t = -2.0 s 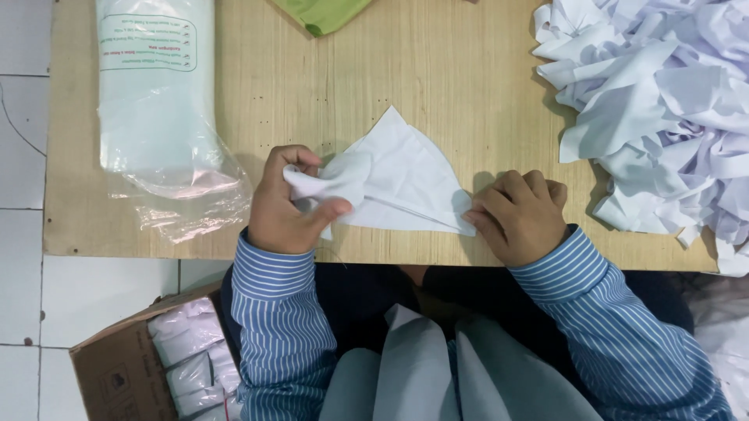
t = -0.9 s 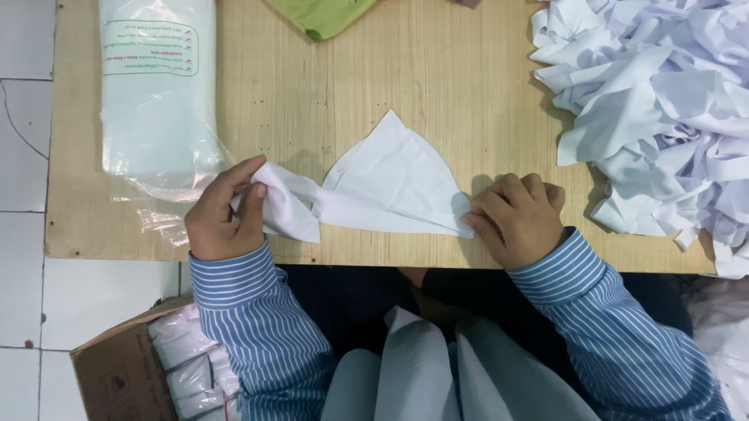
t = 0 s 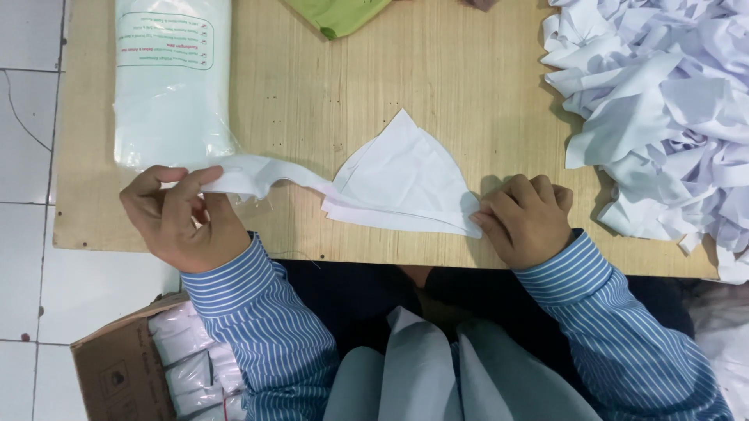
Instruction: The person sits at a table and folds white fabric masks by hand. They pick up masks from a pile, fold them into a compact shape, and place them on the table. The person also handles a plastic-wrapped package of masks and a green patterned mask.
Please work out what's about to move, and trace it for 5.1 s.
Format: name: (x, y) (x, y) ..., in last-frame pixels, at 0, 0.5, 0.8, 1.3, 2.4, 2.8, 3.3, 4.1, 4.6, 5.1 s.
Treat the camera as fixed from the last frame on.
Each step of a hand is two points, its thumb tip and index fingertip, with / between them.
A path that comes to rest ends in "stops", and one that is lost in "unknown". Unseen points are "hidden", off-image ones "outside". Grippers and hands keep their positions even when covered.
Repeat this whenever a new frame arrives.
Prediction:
white triangular fabric mask: (372, 189) (353, 191) (352, 189) (374, 181) (383, 171) (398, 187) (401, 185) (411, 179) (407, 176) (401, 181)
left hand: (200, 191)/(216, 169) (190, 182)/(186, 194) (203, 198)/(187, 189) (272, 212)/(255, 199) (434, 238)/(449, 176) (365, 218)/(347, 203) (366, 213)/(366, 211) (316, 188)/(324, 193) (308, 204)/(323, 204) (313, 196)/(333, 182)
right hand: (477, 215)/(494, 210) (477, 214)/(490, 212) (476, 213)/(491, 211) (475, 211)/(491, 209) (476, 213)/(489, 209) (443, 226)/(461, 207) (466, 214)/(465, 208) (506, 189)/(499, 183) (487, 189)/(474, 171) (459, 195)/(460, 179)

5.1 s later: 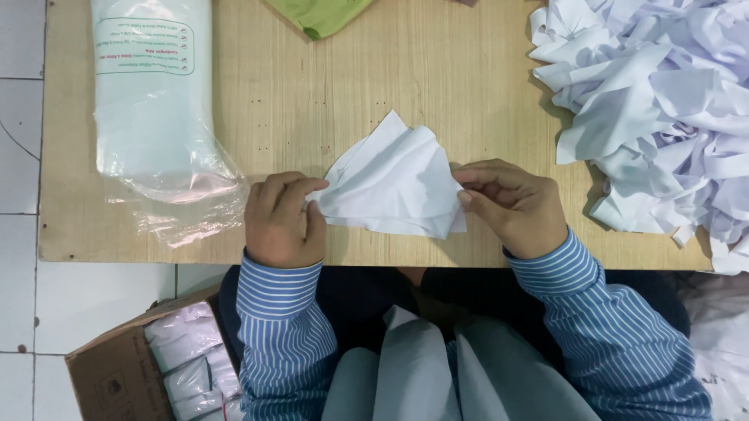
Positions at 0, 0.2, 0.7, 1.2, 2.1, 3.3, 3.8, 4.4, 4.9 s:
white triangular fabric mask: (392, 181) (397, 180) (398, 180) (395, 182) (409, 178) stops
white triangular fabric mask: hidden hidden hidden hidden hidden (667, 79) (654, 161) (585, 238) (396, 185)
left hand: (304, 199)/(324, 184) (351, 173)/(346, 167) (364, 180)/(349, 184) (353, 173)/(356, 139) (339, 182)/(345, 153) (649, 40)/(633, 60) (641, 95)/(629, 107) (544, 257)/(530, 254) (347, 169)/(341, 150)
right hand: (453, 193)/(454, 177) (456, 201)/(457, 183) (464, 217)/(446, 200) (466, 210)/(443, 179) (501, 199)/(491, 192) (673, 141)/(671, 130) outside/(659, 119) (625, 188)/(621, 205) (448, 179)/(448, 134)

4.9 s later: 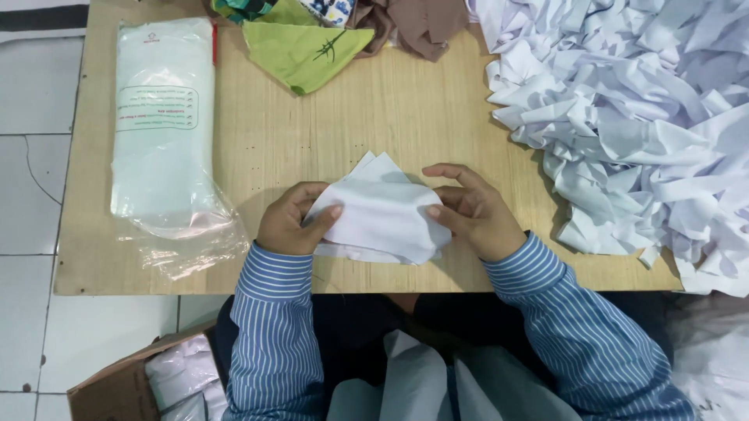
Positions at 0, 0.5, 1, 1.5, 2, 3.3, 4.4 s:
white triangular fabric mask: (380, 219) (349, 200) (349, 202) (369, 199) (410, 196) (528, 207) (528, 207)
left hand: (338, 205)/(333, 189) (305, 220)/(314, 206) (307, 226)/(315, 207) (354, 237)/(357, 230) (438, 243)/(433, 247) (565, 166)/(570, 160) (599, 155)/(610, 157)
right hand: (427, 211)/(426, 173) (422, 211)/(409, 179) (427, 227)/(415, 192) (427, 233)/(421, 220) (536, 227)/(524, 217) (605, 235)/(597, 230) (684, 182)/(681, 172)

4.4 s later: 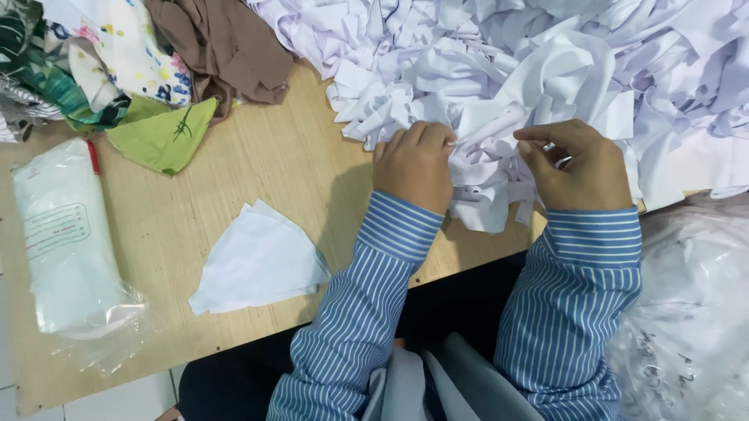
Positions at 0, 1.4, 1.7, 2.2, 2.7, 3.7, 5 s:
long white fabric strip: (482, 158) (468, 139) (467, 134) (302, 227) (251, 232) (248, 250) (241, 279)
pointed white fabric scrap: hidden hidden hidden (416, 198) (346, 214) (346, 187) (243, 216)
left hand: (442, 145)/(451, 145) (421, 186)/(423, 167) (327, 206)/(328, 181) (211, 246)/(232, 217) (152, 264)/(210, 271) (147, 277)/(153, 275) (160, 301)/(142, 285)
right hand: (523, 146)/(518, 137) (499, 172)/(514, 92) (540, 153)/(575, 61) (405, 198)/(394, 156) (378, 220)/(372, 196) (391, 176)/(382, 163) (301, 258)/(296, 244)

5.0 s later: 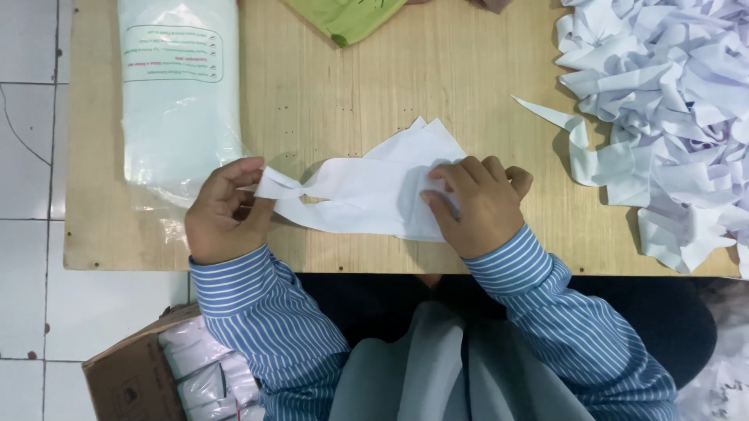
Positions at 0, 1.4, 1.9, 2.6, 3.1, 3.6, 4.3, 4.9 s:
long white fabric strip: (369, 196) (442, 170) (440, 192) (458, 191) (464, 190) (430, 198) (415, 183) (412, 181)
left hand: (269, 188)/(257, 163) (289, 186)/(310, 170) (303, 202)/(319, 208) (341, 209)/(334, 186) (341, 191)/(333, 180) (327, 183)/(322, 171) (388, 195)/(362, 167) (380, 171)/(372, 165)
right hand: (436, 196)/(437, 179) (575, 135)/(581, 122) (564, 172)/(572, 161) (590, 174)/(599, 161) (612, 166)/(621, 151) (488, 142)/(495, 125) (477, 176)/(472, 166) (434, 198)/(460, 168)

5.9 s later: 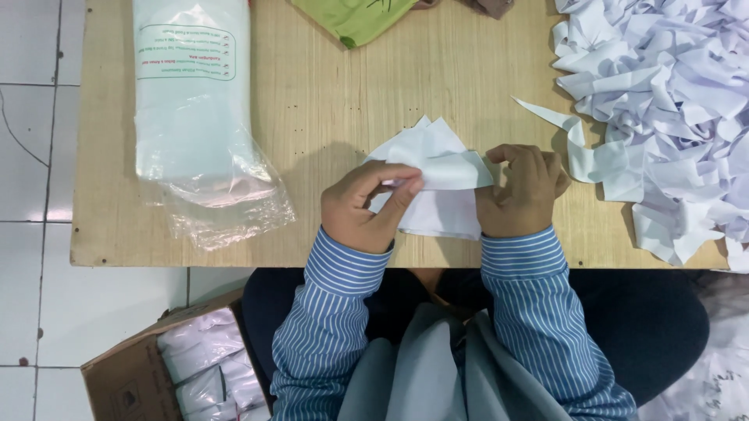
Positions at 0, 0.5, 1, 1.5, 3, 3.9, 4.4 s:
long white fabric strip: (435, 175) (439, 168) (427, 167) (411, 177) (397, 177) (362, 155) (356, 152)
left hand: (418, 180)/(417, 171) (405, 166)/(418, 149) (386, 164)/(393, 139) (355, 178)/(360, 158) (464, 199)/(459, 187) (361, 188)/(363, 179) (322, 205)/(326, 189)
right hand: (501, 193)/(492, 161) (502, 186)/(494, 159) (484, 186)/(480, 164) (441, 198)/(472, 170) (486, 183)/(490, 183) (489, 183)/(490, 185) (471, 186)/(475, 185)

